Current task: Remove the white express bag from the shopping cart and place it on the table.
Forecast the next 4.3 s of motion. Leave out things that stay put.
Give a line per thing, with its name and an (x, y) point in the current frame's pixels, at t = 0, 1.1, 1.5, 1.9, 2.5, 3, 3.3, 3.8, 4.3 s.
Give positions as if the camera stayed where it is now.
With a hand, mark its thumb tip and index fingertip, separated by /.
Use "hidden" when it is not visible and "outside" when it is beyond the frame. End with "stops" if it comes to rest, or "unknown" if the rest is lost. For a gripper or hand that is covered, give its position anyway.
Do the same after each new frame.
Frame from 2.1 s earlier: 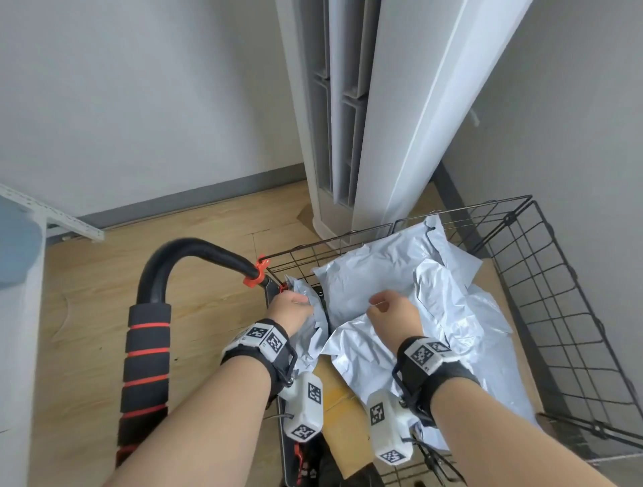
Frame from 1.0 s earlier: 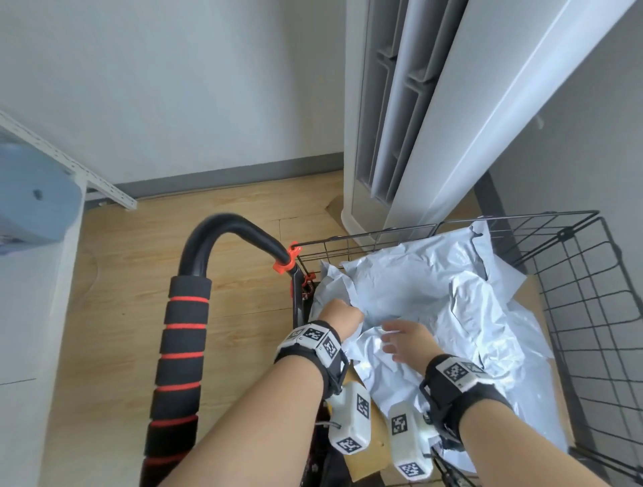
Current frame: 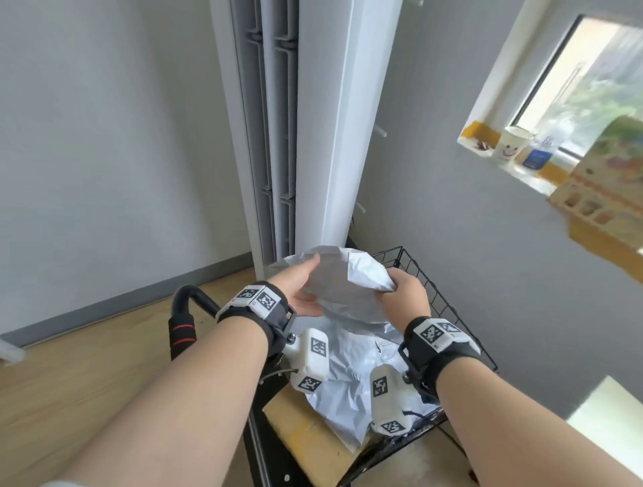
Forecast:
large white express bag with blue-marked label: (344, 286) (440, 232) (486, 248) outside outside hidden hidden hidden outside
left hand: (326, 257)/(318, 282) (373, 262)/(378, 251) (460, 215)/(407, 227) (583, 273)/(555, 280) outside unknown
right hand: (388, 295)/(381, 294) (430, 272)/(476, 261) (496, 286)/(525, 277) outside unknown

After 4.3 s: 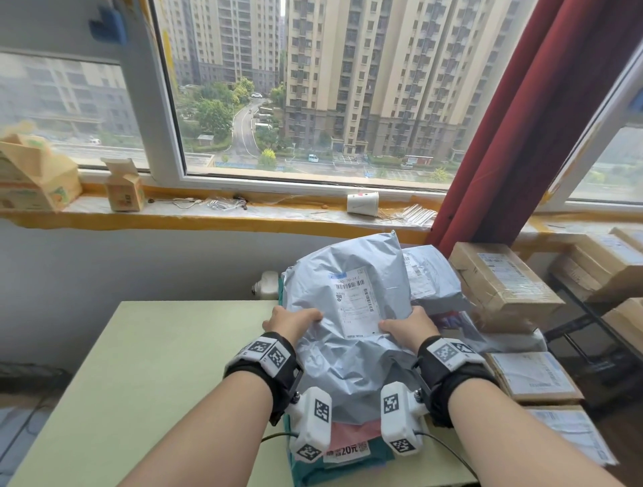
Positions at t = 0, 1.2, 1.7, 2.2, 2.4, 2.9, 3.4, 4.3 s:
large white express bag with blue-marked label: (348, 323) (411, 294) (421, 302) (415, 305) (415, 307) (415, 304) (411, 297) (411, 297)
left hand: (322, 315)/(293, 315) (373, 290)/(362, 283) (389, 288)/(349, 282) (397, 291)/(372, 253) (395, 293)/(372, 258) (392, 294)/(367, 256) (381, 287)/(360, 252) (148, 299)/(139, 287)
right hand: (376, 329)/(399, 319) (452, 284)/(461, 285) (456, 282)/(494, 264) (444, 271)/(451, 251) (431, 275)/(446, 258) (434, 272)/(450, 253) (438, 260)/(452, 247) (228, 266)/(242, 260)

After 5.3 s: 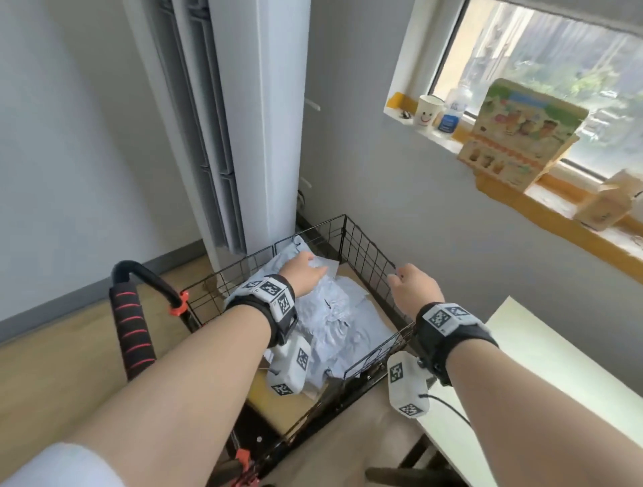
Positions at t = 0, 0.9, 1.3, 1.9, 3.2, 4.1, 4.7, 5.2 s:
white express bag with plain label: (286, 259) (286, 259) (286, 259) (292, 259) (339, 229) (346, 197) (376, 229) (450, 232)
left hand: (324, 267)/(315, 261) (288, 267)/(279, 264) (295, 256)/(287, 254) (298, 266)/(291, 262) (304, 227)/(293, 202) (346, 185)/(340, 184) (352, 183)/(348, 187) (424, 228)/(400, 219)
right hand: (393, 274)/(396, 282) (337, 265)/(341, 264) (323, 252)/(325, 252) (304, 270)/(319, 256) (365, 216)/(359, 213) (331, 213)/(356, 184) (422, 217)/(409, 212) (524, 249)/(506, 230)

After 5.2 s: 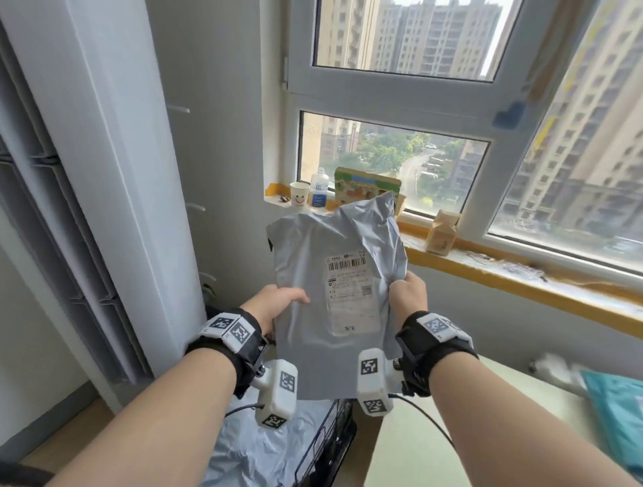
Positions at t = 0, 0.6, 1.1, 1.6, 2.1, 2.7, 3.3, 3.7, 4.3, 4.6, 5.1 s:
white express bag with plain label: (337, 299) (486, 366) (551, 444) (568, 441) (630, 441) (539, 428) (539, 427) (518, 404) stops
left hand: (315, 302)/(297, 297) (445, 350)/(441, 323) (501, 414)/(488, 373) (518, 408)/(507, 374) (570, 402)/(557, 370) (510, 411)/(480, 362) (508, 403)/(488, 355) (468, 380)/(455, 351) (360, 362)/(350, 341) (289, 362)/(284, 344) (217, 386)/(212, 374)
right hand: (395, 295)/(378, 283) (515, 350)/(529, 345) (586, 439)/(610, 444) (605, 427)/(617, 428) outside (587, 421)/(597, 398) (581, 423)/(574, 412) (551, 395)/(541, 389) (429, 364)/(422, 360) (366, 362)/(360, 360) (304, 377)/(301, 374)

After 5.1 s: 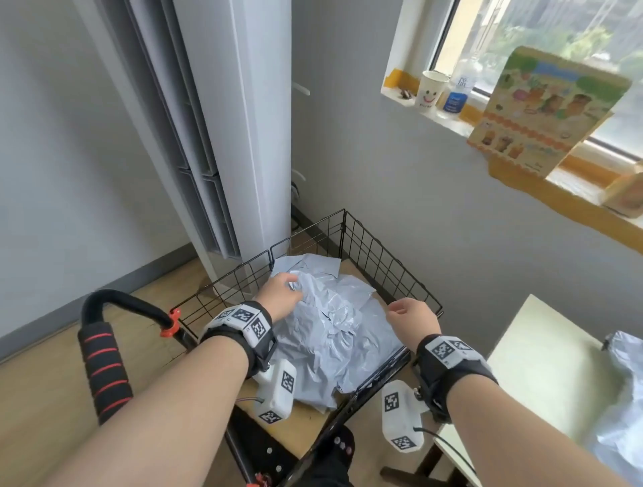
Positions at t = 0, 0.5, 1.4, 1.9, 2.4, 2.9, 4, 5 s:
crumpled white express bag with red writing: (316, 336) (316, 336) (316, 336) (311, 329) (322, 322) (347, 274) (453, 287) outside
left hand: (301, 292)/(296, 278) (306, 279)/(302, 270) (303, 305)/(273, 296) (308, 305)/(286, 305) (317, 295)/(302, 297) (356, 251)/(345, 264) (473, 263)/(404, 236) outside
right hand: (392, 311)/(388, 306) (374, 288)/(371, 286) (331, 314)/(329, 315) (329, 315)/(334, 324) (339, 296)/(345, 298) (324, 293)/(361, 252) (495, 279)/(498, 273) outside

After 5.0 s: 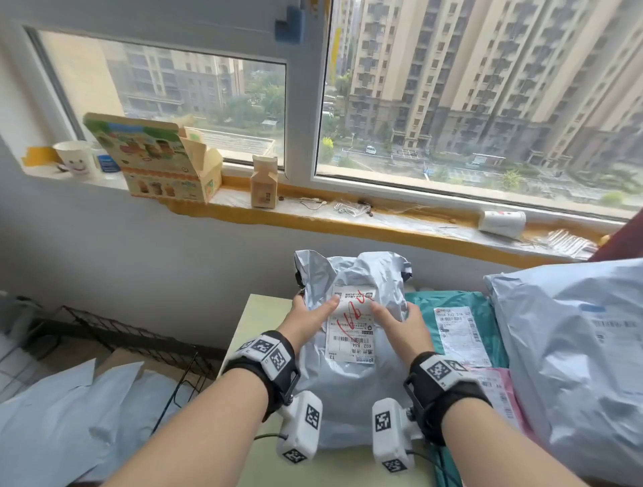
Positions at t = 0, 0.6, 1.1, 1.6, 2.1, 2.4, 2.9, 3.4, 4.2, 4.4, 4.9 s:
crumpled white express bag with red writing: (352, 341) (360, 347) (367, 352) (362, 348) (356, 346) (356, 346) (356, 346) (356, 346) hidden hidden hidden
left hand: (336, 297)/(300, 295) (356, 334)/(328, 309) (368, 339)/(343, 309) (345, 325)/(323, 298) (309, 312)/(289, 294) (264, 318)/(247, 304) (169, 337)/(160, 324) (1, 398)/(6, 385) outside outside outside
right hand: (371, 304)/(402, 302) (377, 326)/(388, 302) (386, 328)/(398, 311) (377, 318)/(391, 301) (360, 307)/(366, 294) (318, 310)/(324, 299) (234, 322)/(243, 310) (103, 365)/(123, 347) (15, 416)/(33, 400) (20, 412)/(39, 398) (43, 397)/(59, 389)

